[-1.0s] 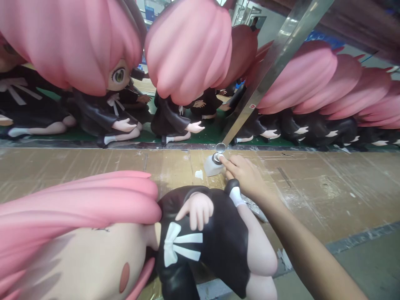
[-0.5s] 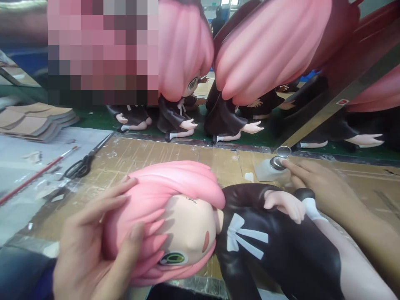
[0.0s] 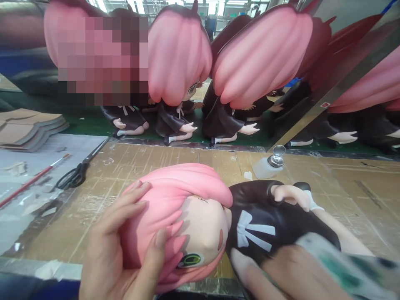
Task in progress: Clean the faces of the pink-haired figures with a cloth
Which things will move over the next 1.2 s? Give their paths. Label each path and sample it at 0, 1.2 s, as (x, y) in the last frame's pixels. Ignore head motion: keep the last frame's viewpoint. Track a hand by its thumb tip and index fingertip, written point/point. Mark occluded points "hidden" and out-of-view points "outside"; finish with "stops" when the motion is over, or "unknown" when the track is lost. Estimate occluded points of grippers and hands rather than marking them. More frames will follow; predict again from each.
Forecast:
pink-haired figure in black dress: (226, 222) (214, 202)
stained white cloth: (341, 267) (198, 202)
left hand: (158, 224)/(144, 206) (157, 232)/(151, 208)
right hand: (250, 248)/(236, 227) (214, 229)/(198, 204)

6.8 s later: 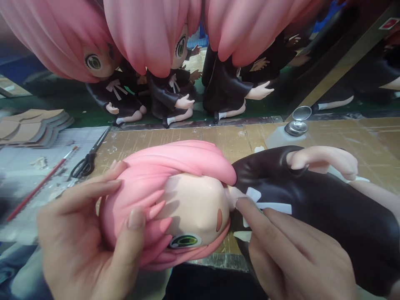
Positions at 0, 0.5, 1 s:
stained white cloth: (244, 236) (234, 187) (238, 180)
right hand: (248, 227)/(233, 200) (241, 216)/(229, 194) (250, 211)/(235, 186)

